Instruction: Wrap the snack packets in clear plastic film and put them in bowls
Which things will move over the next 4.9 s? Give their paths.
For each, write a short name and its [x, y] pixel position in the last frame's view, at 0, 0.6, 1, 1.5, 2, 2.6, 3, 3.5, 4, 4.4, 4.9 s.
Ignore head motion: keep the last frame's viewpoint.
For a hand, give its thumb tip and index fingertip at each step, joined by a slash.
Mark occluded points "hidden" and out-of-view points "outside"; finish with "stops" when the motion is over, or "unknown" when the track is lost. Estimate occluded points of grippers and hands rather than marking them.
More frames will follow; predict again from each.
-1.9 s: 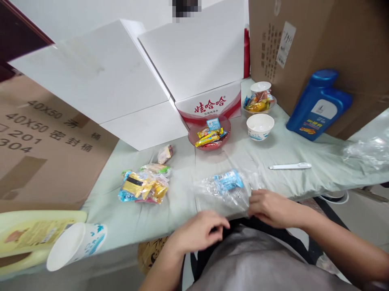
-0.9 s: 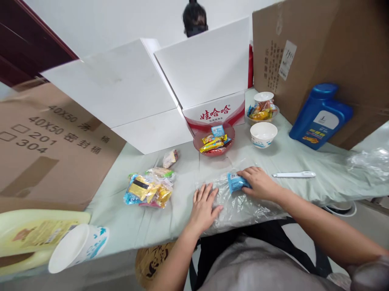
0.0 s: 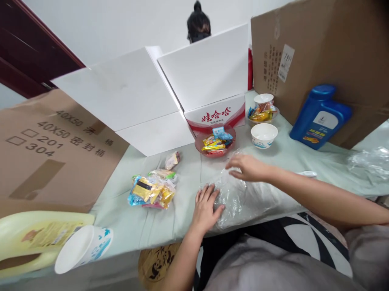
clear plastic film sheet: [238, 194] [236, 190] [235, 191] [234, 188] [234, 198] [225, 201] [224, 198] [226, 195] [226, 201] [230, 205] [227, 195]
left hand: [221, 206]/[220, 192] [217, 219]/[217, 199] [215, 217]/[211, 199] [212, 216]/[217, 212] [203, 213]/[206, 213] [193, 202]/[193, 201] [191, 200]/[190, 198] [218, 216]/[216, 197] [206, 223]/[206, 221] [207, 228]/[209, 225] [194, 204]/[194, 201]
right hand: [231, 172]/[226, 167] [261, 195]/[251, 184] [279, 220]/[262, 203] [279, 211]/[271, 210] [272, 194]/[265, 193] [249, 181]/[249, 177] [250, 180]/[251, 175] [241, 195]/[238, 179] [254, 213]/[246, 190] [270, 214]/[263, 213] [260, 190]/[261, 193]

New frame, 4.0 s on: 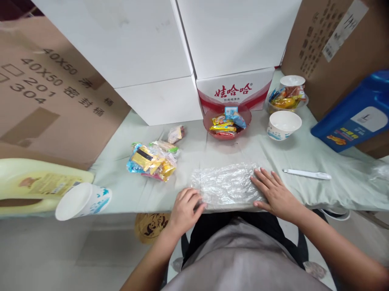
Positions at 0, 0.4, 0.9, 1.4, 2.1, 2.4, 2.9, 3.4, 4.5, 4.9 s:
clear plastic film sheet: [226, 185] [230, 190] [229, 179] [224, 178] [253, 186] [255, 195] [248, 185] [247, 184] [241, 172] [241, 171]
left hand: [203, 202]/[204, 199] [203, 207]/[206, 204] [193, 181]/[193, 179] [201, 175]/[197, 167] [243, 202]/[243, 187] [240, 208]/[246, 195] [241, 210]/[246, 197] [242, 211]/[247, 198] [235, 190]/[242, 191] [234, 169]/[237, 169]
right hand: [252, 201]/[249, 178] [270, 206]/[263, 203] [265, 181]/[265, 184] [244, 182]/[244, 167] [282, 211]/[275, 209] [282, 220]/[271, 223] [237, 168]/[237, 161] [237, 165]/[236, 163] [244, 158]/[245, 152] [243, 172]/[237, 162]

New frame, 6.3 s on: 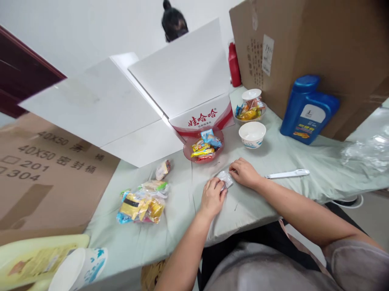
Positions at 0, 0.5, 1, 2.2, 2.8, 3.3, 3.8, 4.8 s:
clear plastic film sheet: [225, 178] [241, 128] [253, 136] stops
brown and yellow snack packet: [163, 169] [163, 169] [163, 169] [184, 171] [218, 189] [216, 188] [218, 190] [214, 191]
clear plastic film sheet: [161, 171] [161, 171] [161, 171] [185, 172] [218, 188] [216, 188] [218, 189] [216, 191]
white utility knife: [288, 174] [288, 174] [288, 174] [288, 174] [287, 176] [280, 182] [267, 193] [267, 193]
left hand: [222, 189]/[225, 184] [236, 136]/[239, 134] [255, 143]/[253, 141] [186, 177]/[182, 169] [220, 201]/[209, 184] [217, 198]/[211, 184] [207, 195]/[208, 192] [183, 193]/[181, 186]
right hand: [230, 172]/[230, 172] [230, 173]/[230, 174] [231, 172]/[230, 170] [231, 171]/[231, 172] [266, 177]/[261, 170] [226, 195]/[219, 191] [233, 191]/[229, 178] [245, 170]/[244, 166]

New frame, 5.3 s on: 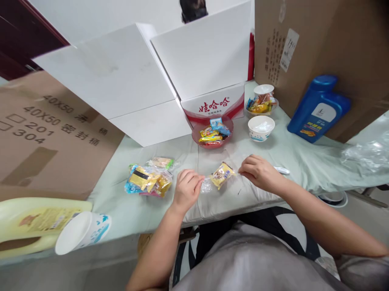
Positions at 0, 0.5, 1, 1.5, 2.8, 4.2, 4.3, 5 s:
brown and yellow snack packet: [222, 175] [222, 184] [221, 175] [227, 173] [204, 132] stops
clear plastic film sheet: [219, 179] [220, 187] [225, 202] [232, 202] [231, 199] [229, 181] [229, 181] [230, 176]
left hand: [201, 180]/[205, 180] [201, 181]/[206, 182] [211, 238]/[219, 243] [225, 184]/[229, 170] [222, 180]/[221, 174] [196, 151]/[194, 146] [190, 146]/[190, 142] [224, 222]/[223, 209]
right hand: [241, 172]/[239, 175] [249, 174]/[245, 176] [267, 213]/[267, 223] [239, 178]/[235, 173] [239, 174]/[241, 162] [232, 221]/[218, 194] stops

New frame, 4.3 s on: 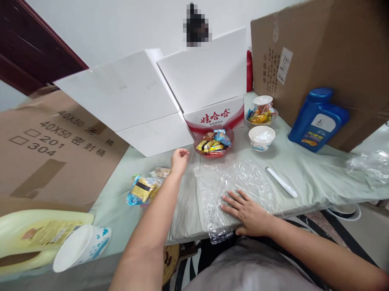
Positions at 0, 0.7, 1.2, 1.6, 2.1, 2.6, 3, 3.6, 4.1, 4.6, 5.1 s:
clear plastic film sheet: [231, 192] [232, 187] [232, 192] [233, 192] [227, 182] [225, 182] [225, 181] [238, 183] [228, 183] [230, 187] [231, 189]
left hand: [192, 156]/[192, 153] [227, 238]/[225, 223] [209, 228]/[215, 229] [204, 211]/[202, 208] [203, 176]/[200, 172] [199, 177]/[193, 169] [195, 175]/[189, 169] [220, 193]/[220, 178] [218, 197]/[212, 178] [202, 208]/[207, 208] [199, 188]/[200, 187]
right hand: [235, 236]/[220, 207] [235, 234]/[222, 205] [275, 233]/[261, 207] [274, 204]/[269, 204] [253, 170]/[253, 168] [252, 172]/[253, 168] [252, 172]/[253, 169] [262, 167]/[262, 163] [243, 194]/[244, 173] [267, 200]/[263, 200] [261, 180]/[260, 179]

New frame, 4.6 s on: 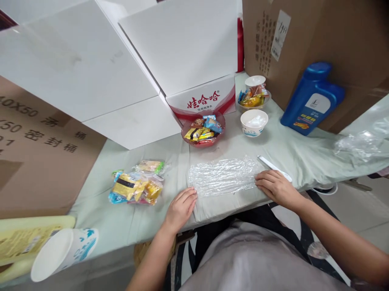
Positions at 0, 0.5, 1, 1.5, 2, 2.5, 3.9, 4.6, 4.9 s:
clear plastic film sheet: [222, 176] [223, 178] [223, 179] [232, 186] [228, 183] [226, 184] [222, 173] [215, 164] [215, 166]
left hand: [194, 199]/[200, 198] [190, 179]/[192, 177] [201, 182]/[201, 176] [225, 197]/[223, 184] [233, 212]/[236, 196] [233, 210]/[237, 207] [219, 182]/[220, 181] [213, 178]/[214, 176] [214, 178]/[207, 164]
right hand: [259, 186]/[255, 186] [254, 166]/[252, 166] [240, 179]/[240, 166] [266, 201]/[255, 196] [232, 177]/[228, 177] [213, 173]/[212, 174] [221, 156]/[220, 154] [217, 182]/[218, 176] [218, 167]/[221, 169]

